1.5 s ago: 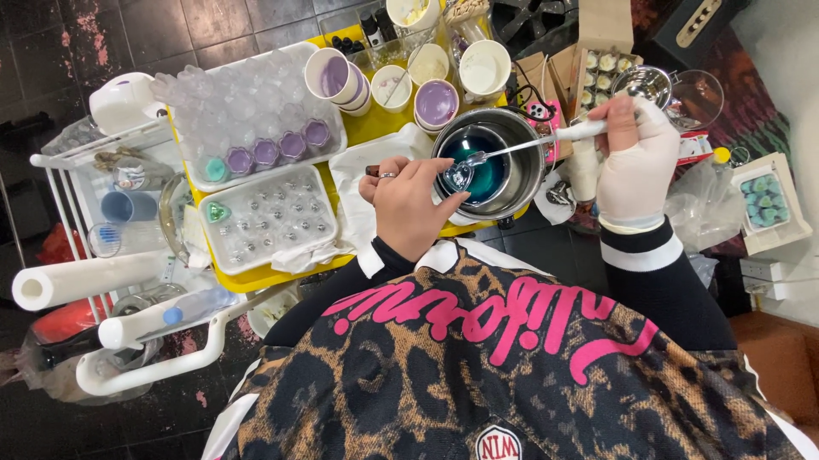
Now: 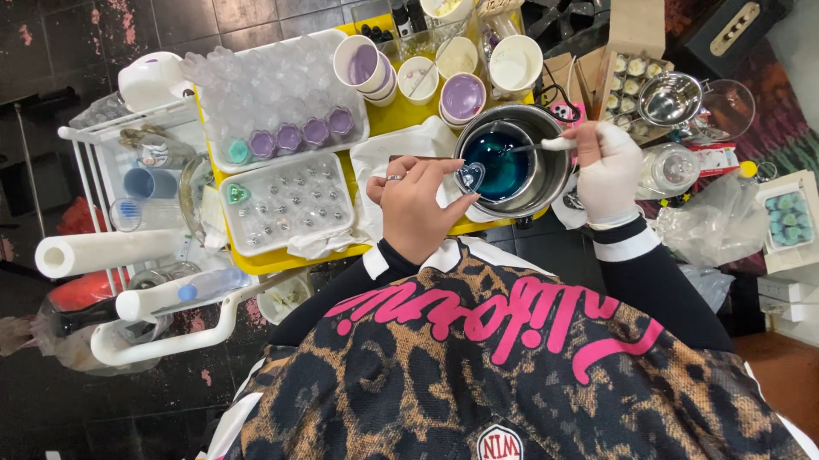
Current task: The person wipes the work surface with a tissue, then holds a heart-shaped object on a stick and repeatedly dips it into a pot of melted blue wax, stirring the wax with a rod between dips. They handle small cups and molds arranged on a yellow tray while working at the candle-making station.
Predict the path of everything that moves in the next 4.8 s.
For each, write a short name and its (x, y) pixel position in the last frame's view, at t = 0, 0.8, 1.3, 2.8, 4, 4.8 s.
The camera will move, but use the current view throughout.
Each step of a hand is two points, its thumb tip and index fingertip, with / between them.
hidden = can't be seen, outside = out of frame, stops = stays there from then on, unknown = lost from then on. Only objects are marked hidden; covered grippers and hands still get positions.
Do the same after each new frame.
clear heart-shaped mold: (470, 176) (473, 175) (482, 170) (463, 184) (488, 169) (457, 183)
long metal spoon with white handle: (540, 146) (573, 138) (565, 153) (544, 149) (574, 153) (518, 156)
left hand: (474, 197)/(457, 167) (476, 196)/(463, 165) (485, 190)/(472, 157) (466, 204)/(460, 171) (491, 190)/(481, 155) (458, 207)/(446, 172)
right hand: (581, 124)/(567, 135) (647, 99)/(623, 120) (633, 123)/(611, 137) (597, 106)/(577, 126) (631, 140)/(621, 153) (552, 118)/(539, 136)

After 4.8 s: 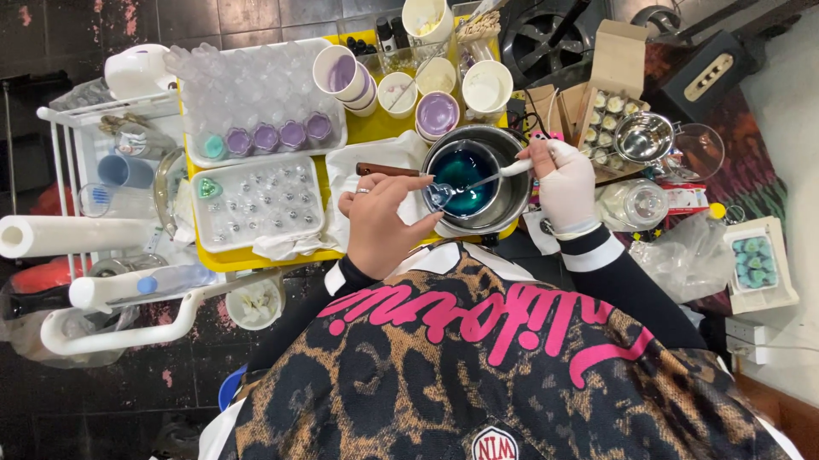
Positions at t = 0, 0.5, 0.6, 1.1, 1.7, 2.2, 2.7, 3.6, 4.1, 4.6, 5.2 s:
long metal spoon with white handle: (499, 174) (523, 155) (531, 150) (532, 162) (530, 173) (523, 165) (519, 160) (500, 167) (532, 152) (523, 171) (549, 153)
left hand: (438, 218)/(429, 183) (441, 217)/(427, 187) (441, 216)/(427, 186) (453, 209)/(440, 175) (454, 209)/(439, 177) (449, 213)/(444, 176) (441, 210)/(450, 180) (437, 212)/(424, 176) (445, 212)/(431, 177) (454, 209)/(440, 176) (454, 211)/(440, 178)
right hand: (534, 141)/(520, 157) (575, 118)/(555, 136) (591, 112)/(569, 131) (595, 127)/(572, 146) (591, 155)/(578, 170) (565, 140)/(551, 153) (559, 137)/(546, 148) (542, 126)/(525, 145) (596, 109)/(573, 132) (573, 153)/(562, 161) (610, 125)/(591, 139)

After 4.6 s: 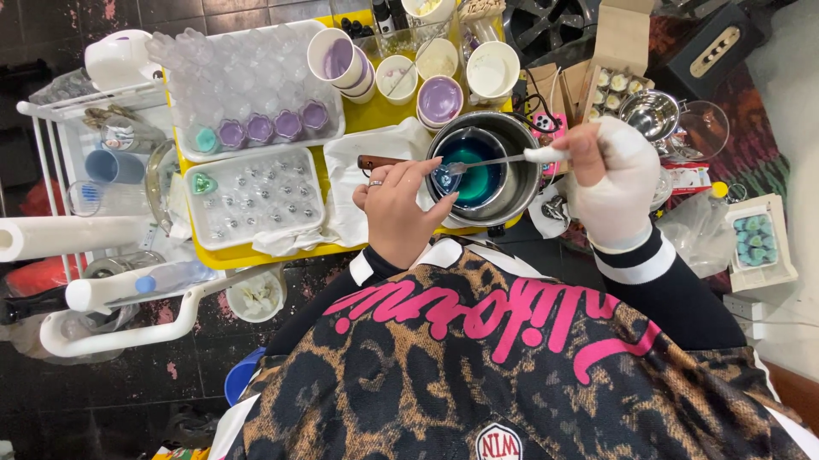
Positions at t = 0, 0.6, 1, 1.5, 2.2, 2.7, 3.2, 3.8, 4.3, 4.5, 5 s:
long metal spoon with white handle: (523, 157) (549, 137) (509, 148) (513, 146) (521, 137) (505, 164) (516, 133) (507, 135) (500, 141) (502, 140) (532, 126)
left hand: (452, 198)/(437, 165) (452, 200)/(437, 167) (441, 200)/(426, 166) (438, 202)/(424, 168) (446, 195)/(431, 162) (448, 196)/(431, 162) (443, 198)/(428, 163) (440, 199)/(445, 165) (438, 202)/(421, 163) stops
right hand: (575, 137)/(563, 146) (612, 106)/(591, 122) (539, 111)/(529, 129) (558, 102)/(542, 124) (578, 91)/(557, 115) (542, 159)/(543, 162) (556, 107)/(545, 118) (541, 108)/(531, 122) (532, 101)/(519, 122) (544, 97)/(528, 120) (598, 78)/(573, 102)

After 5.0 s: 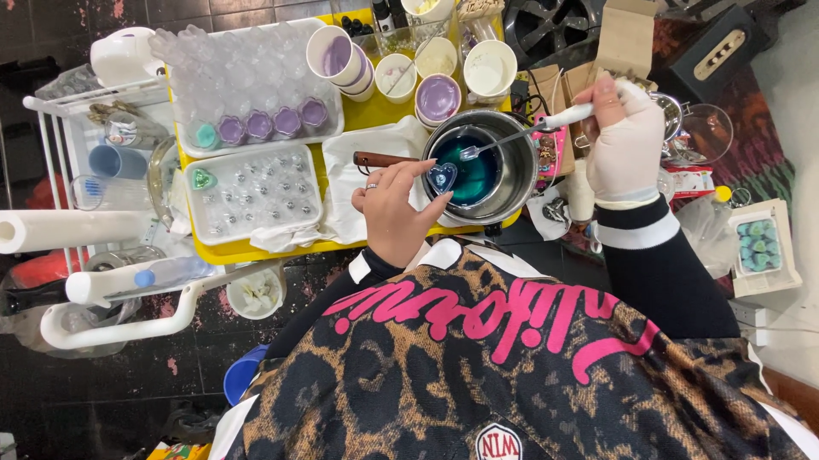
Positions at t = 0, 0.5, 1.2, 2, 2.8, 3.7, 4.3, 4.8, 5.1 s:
clear heart-shaped mold: (442, 178) (450, 177) (449, 178) (444, 181) (453, 179) (447, 180) (447, 180) (461, 181) (461, 182)
long metal spoon with white handle: (539, 126) (528, 146) (543, 134) (525, 137) (526, 151) (513, 150) (538, 133) (540, 149) (537, 165)
left hand: (448, 198)/(430, 165) (455, 199)/(440, 164) (453, 200)/(437, 167) (451, 203)/(434, 169) (458, 200)/(443, 166) (452, 202)/(436, 169) (453, 202)/(436, 167) (466, 203)/(451, 168) (467, 203)/(451, 170)
right hand: (607, 79)/(581, 103) (586, 106)/(564, 124) (592, 101)/(578, 117) (575, 89)/(556, 113) (575, 122)/(564, 135) (545, 113)/(533, 132) (598, 86)/(575, 110) (602, 109)/(578, 127) (593, 151)/(585, 162)

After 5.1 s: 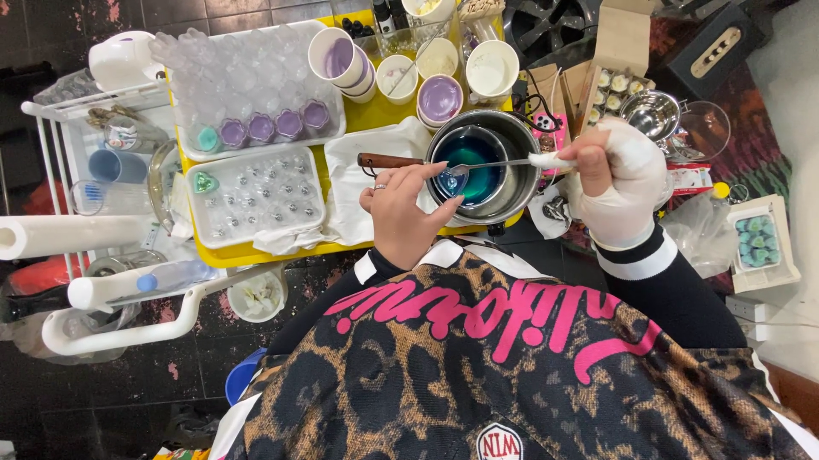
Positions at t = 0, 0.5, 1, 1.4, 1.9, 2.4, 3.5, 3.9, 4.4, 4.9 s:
long metal spoon with white handle: (526, 161) (524, 139) (508, 147) (531, 124) (527, 144) (523, 154) (517, 138) (533, 122) (516, 152) (552, 132)
left hand: (458, 201)/(442, 168) (452, 204)/(435, 170) (449, 204)/(431, 170) (451, 205)/(433, 171) (458, 203)/(440, 169) (455, 202)/(437, 169) (447, 204)/(430, 174) (450, 204)/(432, 171) (452, 203)/(436, 169) (435, 198)/(434, 155)
right hand: (581, 146)/(573, 157) (566, 109)/(553, 123) (547, 104)/(533, 126) (589, 75)/(567, 100) (581, 98)/(560, 120) (579, 127)/(566, 145) (561, 92)/(542, 115) (597, 70)/(573, 98) (567, 126)/(557, 141) (640, 93)/(609, 114)

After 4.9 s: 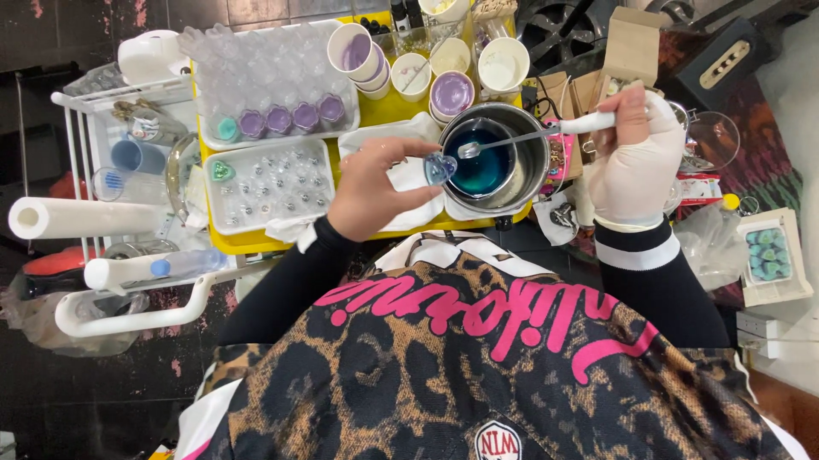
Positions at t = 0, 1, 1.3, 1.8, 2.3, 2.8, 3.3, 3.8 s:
clear heart-shaped mold: (439, 167) (320, 160) (252, 183) (245, 185) (255, 185) stops
long metal spoon with white handle: (553, 129) (556, 145) (559, 140) (565, 163) (570, 172) stops
left hand: (436, 191)/(436, 149) (328, 182)/(317, 145) (267, 197)/(245, 172) (263, 199)/(240, 177) (272, 201)/(253, 180) (277, 199)/(257, 178) (279, 203)/(257, 181) (272, 195)/(256, 184)
right hand: (641, 90)/(610, 111) (618, 114)/(595, 132) (622, 114)/(600, 131) (629, 146)/(605, 168) (633, 156)/(611, 176) stops

